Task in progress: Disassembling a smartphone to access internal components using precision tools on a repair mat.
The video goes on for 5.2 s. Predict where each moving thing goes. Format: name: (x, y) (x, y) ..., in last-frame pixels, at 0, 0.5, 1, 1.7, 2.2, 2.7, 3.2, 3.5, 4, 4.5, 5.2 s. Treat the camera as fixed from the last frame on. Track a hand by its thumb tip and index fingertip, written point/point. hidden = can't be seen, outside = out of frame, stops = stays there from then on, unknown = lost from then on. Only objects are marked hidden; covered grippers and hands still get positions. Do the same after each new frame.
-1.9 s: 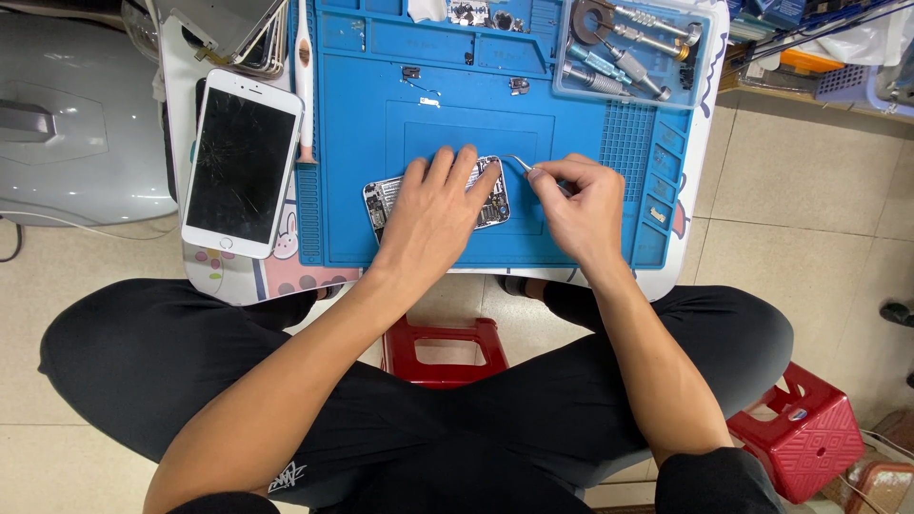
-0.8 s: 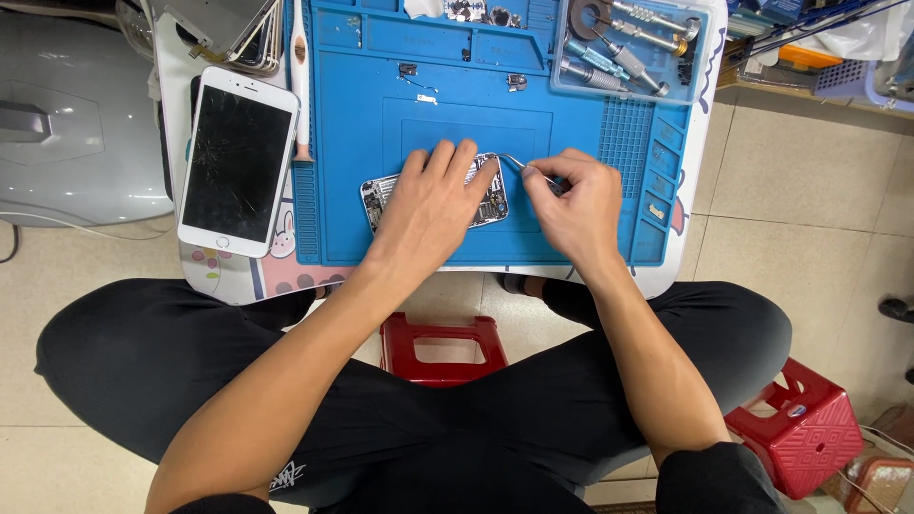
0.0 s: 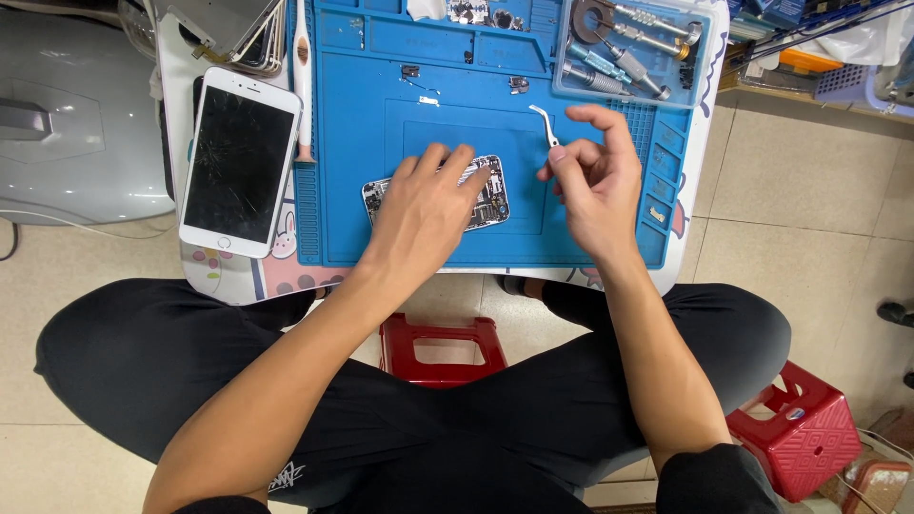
curved metal tweezers: (553, 143) (590, 137) (540, 129) (426, 63) (419, 69) (419, 68) (433, 77) (543, 114) (579, 161) (605, 159) (593, 181)
left hand: (464, 195)/(482, 178) (475, 231)/(484, 180) (473, 235)/(486, 193) (483, 223)/(482, 206) (492, 228)/(484, 196) (493, 229)/(485, 199) (495, 226)/(489, 200) (495, 210)/(490, 180) (496, 179)/(500, 179) (500, 177)/(499, 184) (527, 196)/(526, 199)
right hand: (555, 149)/(565, 114) (563, 137)/(567, 118) (521, 127)/(520, 125) (398, 65)/(406, 68) (401, 70)/(398, 69) (403, 69)/(401, 68) (414, 75)/(406, 76) (515, 107)/(508, 113) (554, 160)/(549, 163) (590, 154)/(578, 157) (574, 178)/(575, 169)

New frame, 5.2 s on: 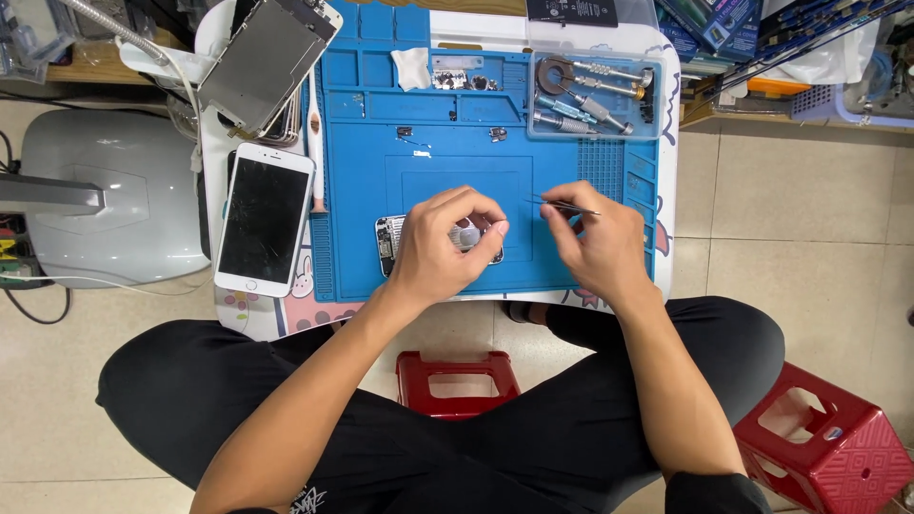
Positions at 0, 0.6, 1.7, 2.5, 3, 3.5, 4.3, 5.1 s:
curved metal tweezers: (566, 207) (576, 218) (558, 249) (577, 222) (564, 204) (542, 203) stops
left hand: (505, 224)/(503, 226) (497, 218)/(502, 223) (494, 210)/(498, 213) (484, 250)/(483, 197) (473, 258)/(482, 215) (476, 256)/(483, 207) stops
right hand: (549, 206)/(548, 198) (547, 207)/(541, 206) (529, 234)/(526, 246) (542, 214)/(544, 212) (538, 196)/(536, 195) (519, 195)/(518, 195) stops

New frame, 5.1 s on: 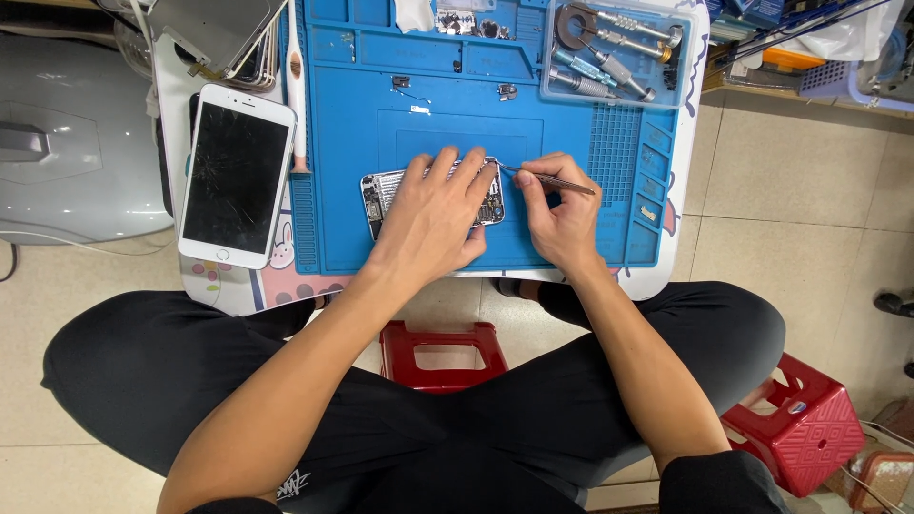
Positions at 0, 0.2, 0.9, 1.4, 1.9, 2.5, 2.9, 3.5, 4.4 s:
gray precision screwdriver: (618, 71) (618, 71) (618, 71) (618, 71) (618, 71) (621, 70) (618, 89) (553, 131) (530, 143)
right hand: (523, 168)/(521, 170) (522, 169)/(521, 170) (528, 165)/(525, 169) (565, 165)/(546, 160) (630, 96)/(617, 81) (622, 75)/(632, 65) (623, 90)/(628, 86) (533, 136)/(529, 131) (513, 148)/(511, 145)

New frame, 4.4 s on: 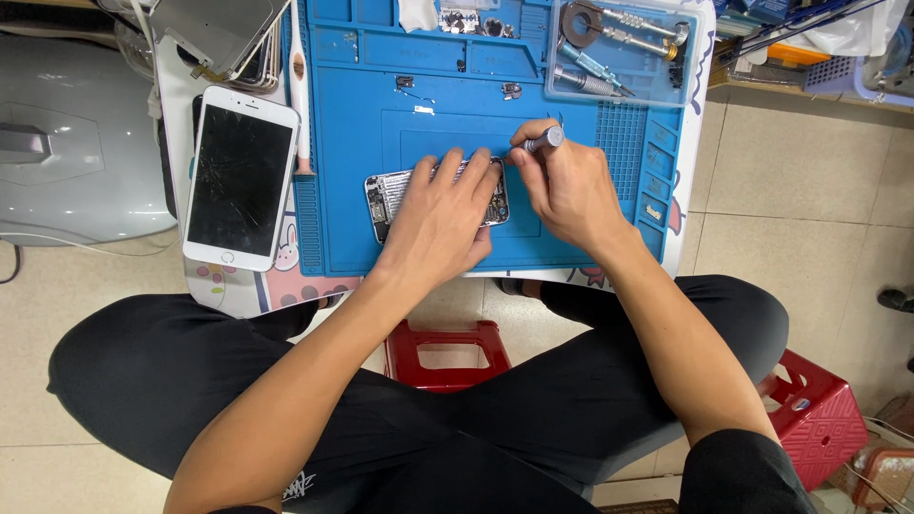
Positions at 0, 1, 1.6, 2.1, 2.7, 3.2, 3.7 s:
gray precision screwdriver: (537, 143) (525, 145) hidden hidden (507, 155) (514, 152) (647, 58)
right hand: (520, 148)/(518, 144) (493, 136)/(520, 133) (503, 126)/(491, 118) (503, 121)/(503, 114) (514, 126)/(497, 114) (527, 124)/(511, 108) (670, 56)/(662, 47)

